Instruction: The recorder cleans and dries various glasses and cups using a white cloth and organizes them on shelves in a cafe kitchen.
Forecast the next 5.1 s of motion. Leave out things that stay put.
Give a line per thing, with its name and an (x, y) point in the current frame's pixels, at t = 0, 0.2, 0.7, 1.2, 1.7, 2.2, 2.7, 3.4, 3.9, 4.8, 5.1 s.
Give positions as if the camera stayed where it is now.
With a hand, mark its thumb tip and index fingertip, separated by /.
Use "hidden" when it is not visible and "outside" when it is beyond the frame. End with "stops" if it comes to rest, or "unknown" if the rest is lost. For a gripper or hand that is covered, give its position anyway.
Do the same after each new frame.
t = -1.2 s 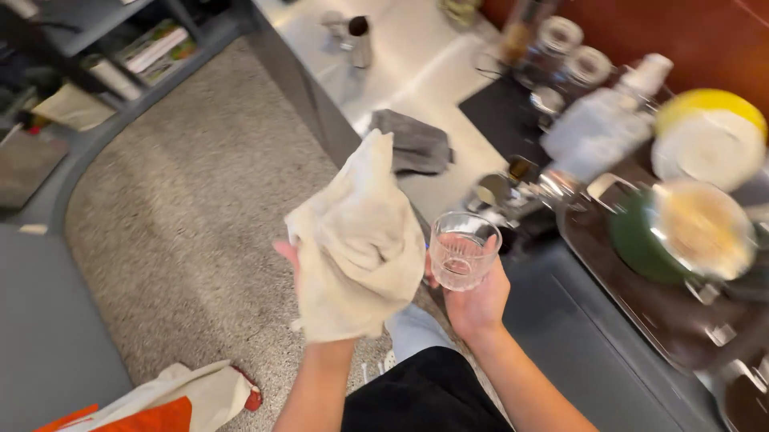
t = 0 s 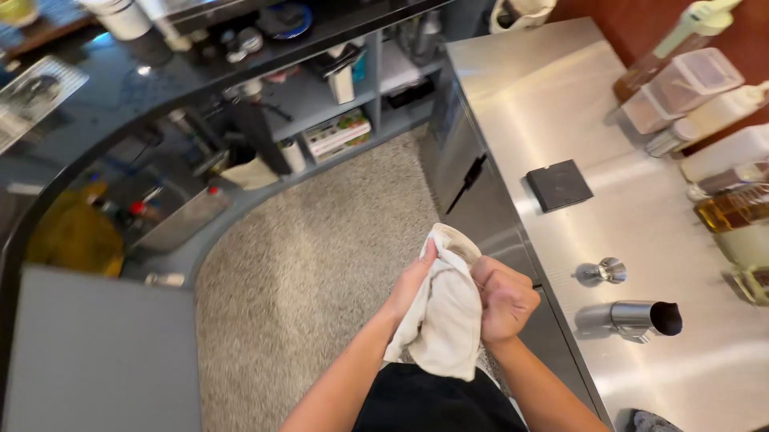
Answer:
white cloth: (442, 306) (432, 238) (446, 54) outside outside outside outside outside outside (338, 53) (303, 156)
clear ribbed drinking glass: hidden hidden (468, 42) outside outside outside outside outside hidden hidden hidden
left hand: (428, 241)/(457, 253) (424, 185)/(451, 206) (428, 29)/(438, 37) outside outside outside outside outside outside (306, 34)/(276, 42) (278, 162)/(250, 179)
right hand: (504, 290)/(490, 302) (483, 194)/(471, 224) (497, 38)/(474, 71) outside outside outside outside outside outside (323, 41)/(314, 49) (271, 140)/(260, 144)

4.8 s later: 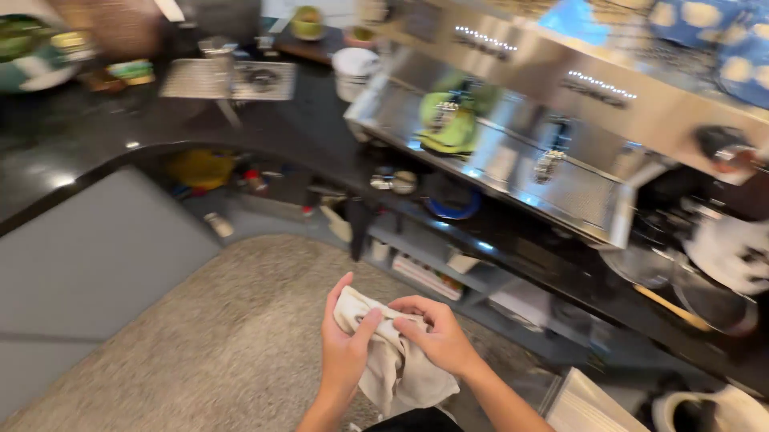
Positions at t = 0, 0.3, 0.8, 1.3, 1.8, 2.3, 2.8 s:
white cloth: (390, 356) (221, 424) outside outside outside outside hidden
left hand: (378, 311)/(355, 275) (190, 406)/(175, 369) outside outside outside outside unknown
right hand: (397, 323)/(390, 309) (214, 376)/(213, 358) (11, 424)/(10, 416) outside outside outside unknown

